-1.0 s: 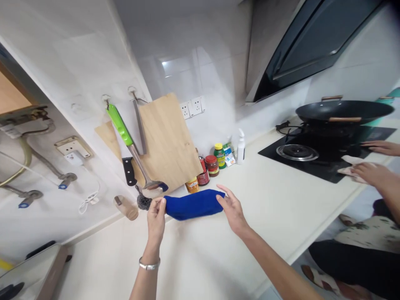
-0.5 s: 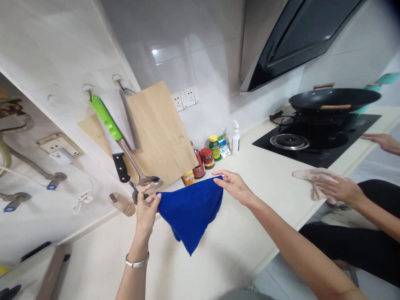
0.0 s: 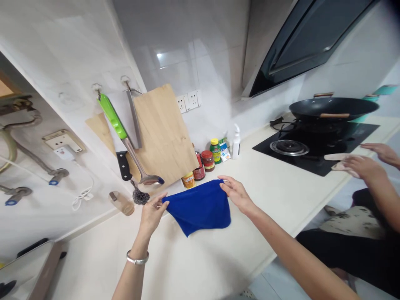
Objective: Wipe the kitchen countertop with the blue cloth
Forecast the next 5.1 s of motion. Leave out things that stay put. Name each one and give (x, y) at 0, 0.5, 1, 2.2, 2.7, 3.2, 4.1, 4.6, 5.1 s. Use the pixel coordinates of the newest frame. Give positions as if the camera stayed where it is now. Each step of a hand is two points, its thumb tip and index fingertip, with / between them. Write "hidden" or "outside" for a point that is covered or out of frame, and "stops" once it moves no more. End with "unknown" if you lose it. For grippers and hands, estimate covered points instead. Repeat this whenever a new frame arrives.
blue cloth: (199, 208) (201, 213) (218, 222) (254, 185) (239, 171) (215, 212) (238, 220) (234, 181) (215, 210)
left hand: (168, 201)/(167, 194) (170, 201)/(170, 201) (196, 247)/(200, 247) unknown
right hand: (218, 184)/(216, 178) (222, 187)/(220, 188) (255, 230)/(248, 229) (247, 187)/(245, 178) (231, 172)/(233, 166) (206, 218)/(206, 205) (226, 218)/(220, 206) (224, 177)/(229, 171) (202, 207)/(204, 196)

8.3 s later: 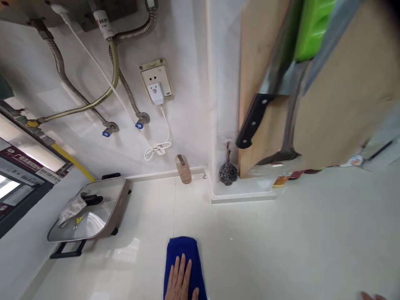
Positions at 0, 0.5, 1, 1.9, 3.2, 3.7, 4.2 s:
blue cloth: (184, 271) (174, 204) (172, 197) (334, 280) outside outside (340, 201)
left hand: (190, 284)/(190, 263) (179, 200)/(176, 190) (179, 192)/(174, 185) (347, 284)/(347, 256) (264, 229)/(252, 213) unknown

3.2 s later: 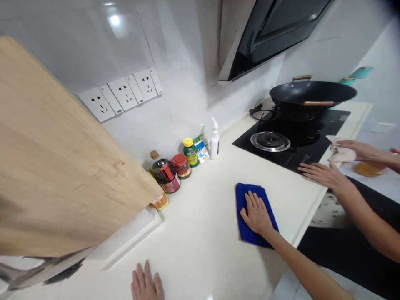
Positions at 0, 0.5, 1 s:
blue cloth: (256, 214) (232, 182) (202, 203)
right hand: (243, 210)/(246, 195) (222, 180)/(228, 170) (191, 204)/(193, 189)

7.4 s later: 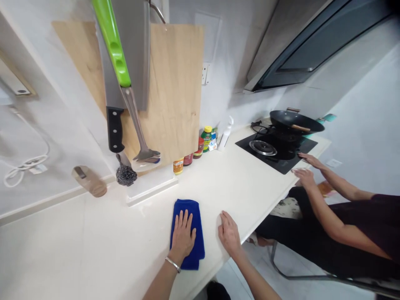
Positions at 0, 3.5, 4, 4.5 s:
blue cloth: (187, 233) (87, 284) (80, 226) (79, 232)
left hand: (191, 230)/(191, 214) (95, 270)/(88, 253) (87, 216)/(81, 209) (87, 221)/(81, 213)

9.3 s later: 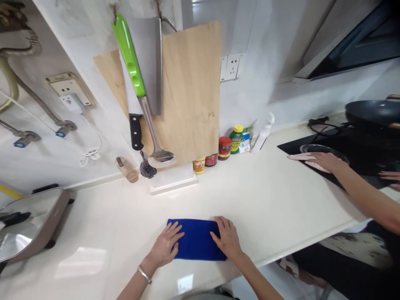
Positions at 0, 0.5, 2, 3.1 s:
blue cloth: (196, 239) (178, 244) (217, 232) (128, 231)
left hand: (174, 243)/(186, 233) (186, 251)/(188, 234) (236, 251)/(235, 228) (137, 233)/(137, 220)
right hand: (215, 230)/(214, 219) (224, 234)/(223, 227) (244, 250)/(243, 232) (239, 231)/(239, 218)

